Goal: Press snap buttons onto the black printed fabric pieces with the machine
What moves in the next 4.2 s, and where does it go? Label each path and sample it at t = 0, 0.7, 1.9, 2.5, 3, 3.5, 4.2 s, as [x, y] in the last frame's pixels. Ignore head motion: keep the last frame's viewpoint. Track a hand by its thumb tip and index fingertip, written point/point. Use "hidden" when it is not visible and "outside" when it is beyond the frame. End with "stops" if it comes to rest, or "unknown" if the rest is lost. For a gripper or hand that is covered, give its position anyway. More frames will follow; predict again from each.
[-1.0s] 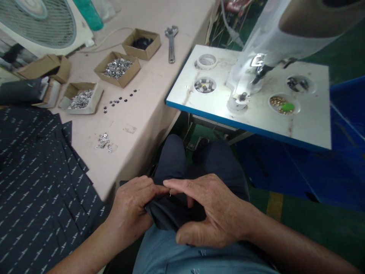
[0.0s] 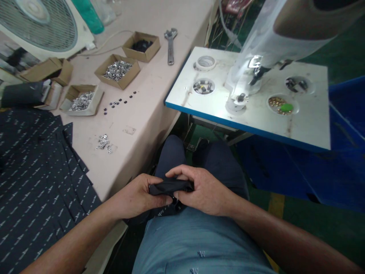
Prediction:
black printed fabric piece: [170, 190] [169, 197] [172, 172] [177, 170] [175, 170] [177, 169] [179, 168]
left hand: [172, 201]/[171, 202] [172, 194]/[169, 195] [175, 184]/[174, 180] [180, 183]/[183, 178] [179, 183]/[179, 179] [180, 182]/[181, 179] [182, 182]/[183, 179]
right hand: [180, 193]/[167, 180] [175, 183]/[172, 175] [112, 137]/[108, 137] [108, 132]/[110, 136] [106, 133]/[112, 135] [107, 132]/[112, 134] [109, 132]/[112, 133]

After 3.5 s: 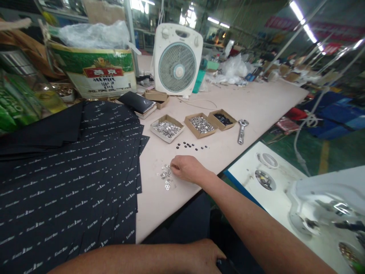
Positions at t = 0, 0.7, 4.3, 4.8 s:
black printed fabric piece: [226, 266] [227, 266] hidden outside
silver snap button part: [171, 167] [172, 166] [345, 235] hidden
right hand: [175, 167]/[174, 170] [176, 169]/[176, 169] [346, 237]/[345, 238] outside

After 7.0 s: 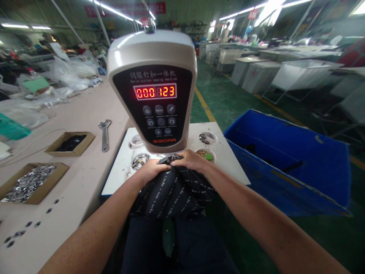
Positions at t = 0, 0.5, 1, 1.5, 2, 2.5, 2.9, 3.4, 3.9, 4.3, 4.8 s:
left hand: [171, 168]/[170, 168] [171, 167]/[169, 168] [166, 164]/[165, 164] [164, 167]/[163, 167] [164, 164]/[158, 159] [162, 167]/[162, 166] [168, 170]/[162, 167] [165, 167]/[162, 168] [165, 168]/[163, 164] [167, 166]/[160, 171] [167, 167]/[165, 168]

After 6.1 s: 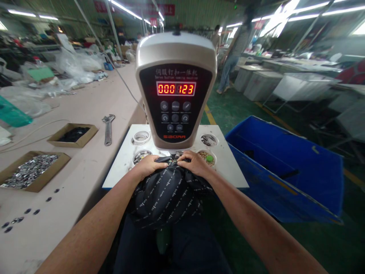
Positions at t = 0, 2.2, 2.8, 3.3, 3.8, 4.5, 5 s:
black printed fabric piece: [167, 195] [307, 168] hidden hidden hidden hidden hidden
right hand: [179, 163]/[178, 162] [258, 212]/[253, 211] unknown

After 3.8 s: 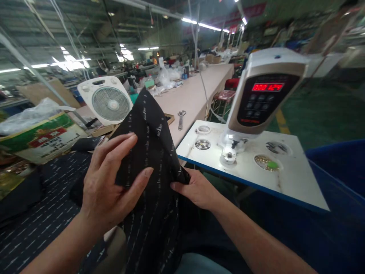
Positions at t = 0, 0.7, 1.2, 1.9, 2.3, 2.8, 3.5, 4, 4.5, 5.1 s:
black printed fabric piece: [149, 183] [168, 213] [184, 200] [181, 226] [180, 225] [174, 218] [181, 205] [166, 196] [171, 192] [178, 209]
left hand: [147, 170]/[139, 137] [179, 167]/[179, 171] [187, 184]/[192, 158] [190, 207]/[187, 206] [190, 201]/[189, 202] [182, 195]/[178, 198] [179, 212]/[178, 209] [184, 219]/[183, 208] [188, 212]/[187, 207] [171, 219]/[183, 214]
right hand: [171, 188]/[168, 183] [201, 185]/[198, 184] [199, 184]/[198, 183] [196, 192]/[194, 192] [191, 190]/[189, 190] [183, 189]/[181, 188] [146, 156]/[145, 156] [146, 151]/[146, 152] [146, 153]/[146, 154] [186, 210]/[186, 203]

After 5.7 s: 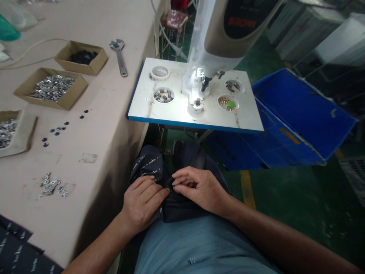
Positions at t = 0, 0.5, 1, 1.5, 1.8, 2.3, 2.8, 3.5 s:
black printed fabric piece: [165, 186] [163, 188] [165, 196] [168, 194] [167, 188] [163, 196] [163, 194] [169, 189]
left hand: [162, 198]/[170, 193] [160, 196]/[169, 193] [157, 197]/[168, 192] [165, 192]/[166, 192] [169, 192]/[168, 191] [168, 191]/[166, 193] [168, 190]/[167, 189] [168, 195]/[169, 190]
right hand: [175, 188]/[172, 178] [175, 190]/[167, 182] [177, 201]/[169, 188] [174, 196]/[164, 186] [171, 189]/[163, 181] [169, 185]/[161, 173] [168, 185]/[160, 173] [186, 173]/[186, 176]

